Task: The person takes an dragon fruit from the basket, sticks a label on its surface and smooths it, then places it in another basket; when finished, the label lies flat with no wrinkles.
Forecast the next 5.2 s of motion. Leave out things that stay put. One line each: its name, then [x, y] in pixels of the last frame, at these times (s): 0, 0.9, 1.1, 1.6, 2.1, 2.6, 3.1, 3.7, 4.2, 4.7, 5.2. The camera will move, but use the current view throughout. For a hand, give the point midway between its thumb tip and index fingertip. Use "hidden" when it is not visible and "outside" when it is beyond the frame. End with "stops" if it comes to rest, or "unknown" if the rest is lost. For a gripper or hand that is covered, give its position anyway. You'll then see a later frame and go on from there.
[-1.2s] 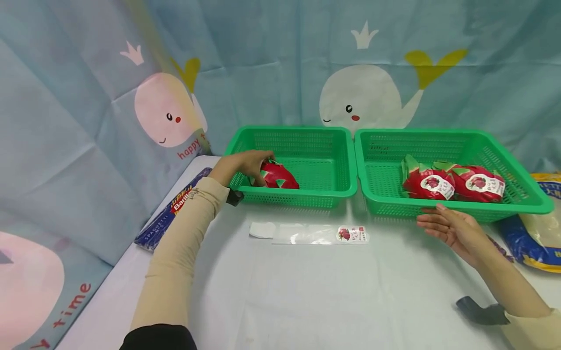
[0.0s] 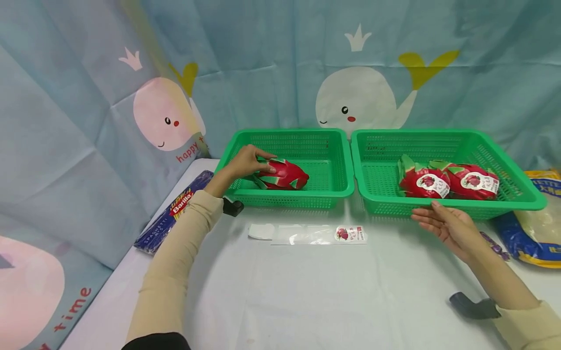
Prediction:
red dragon fruit: [283, 176] [324, 251] [331, 258] [333, 262] stops
white fruit label sticker: [350, 233] [350, 233] [350, 233] [350, 233] [350, 233] [350, 233] [352, 222] [350, 220] [352, 216] [359, 223] [345, 235]
glossy white label backing strip: [308, 233] [308, 233] [308, 233] [308, 233] [308, 233] [312, 228] [311, 222] [310, 218] [310, 219] [304, 225] [302, 223]
left hand: [271, 164] [299, 241] [303, 251] [304, 257] [294, 226] [296, 225] [293, 214] [292, 209] [291, 212] [291, 213] [330, 226]
right hand: [427, 208] [429, 209] [428, 207] [408, 210] [347, 229] [349, 232] [345, 219] [344, 216] [348, 219] [354, 214] [339, 220]

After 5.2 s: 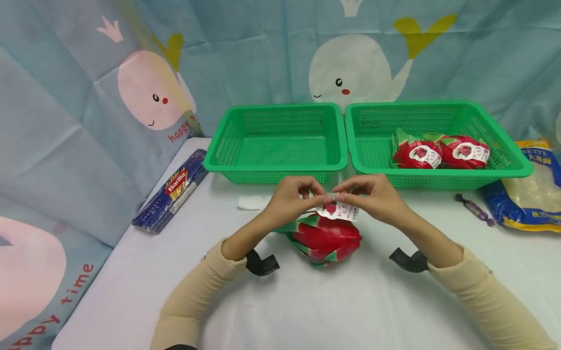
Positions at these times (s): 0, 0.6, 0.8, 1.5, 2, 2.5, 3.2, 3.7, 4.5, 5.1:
red dragon fruit: [325, 239] [325, 239] [325, 239] [322, 241] [320, 236] [317, 235] [317, 242] [314, 249] [312, 248] [309, 254]
white fruit label sticker: [337, 209] [339, 218] [340, 229] [331, 237] [333, 231] [325, 224] [324, 232] [319, 242] [318, 241] [317, 249]
left hand: [323, 201] [318, 219] [319, 232] [328, 230] [314, 233] [317, 227] [316, 234] [310, 246] [305, 251] [281, 203]
right hand: [332, 195] [343, 209] [340, 217] [328, 221] [328, 228] [324, 222] [328, 238] [326, 249] [326, 249] [297, 240]

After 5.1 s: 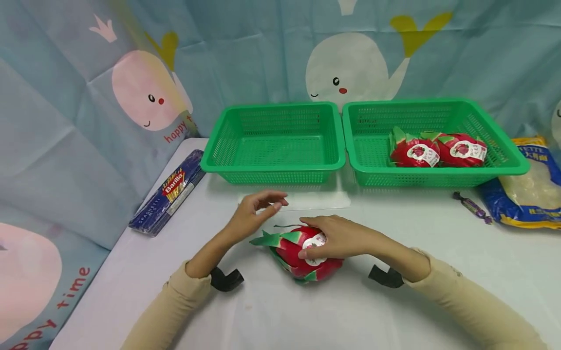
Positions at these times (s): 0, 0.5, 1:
red dragon fruit: [308, 254] [309, 254] [334, 213]
white fruit label sticker: [316, 249] [319, 253] [353, 223]
left hand: [279, 203] [253, 171] [253, 171]
right hand: [295, 240] [289, 239] [328, 193]

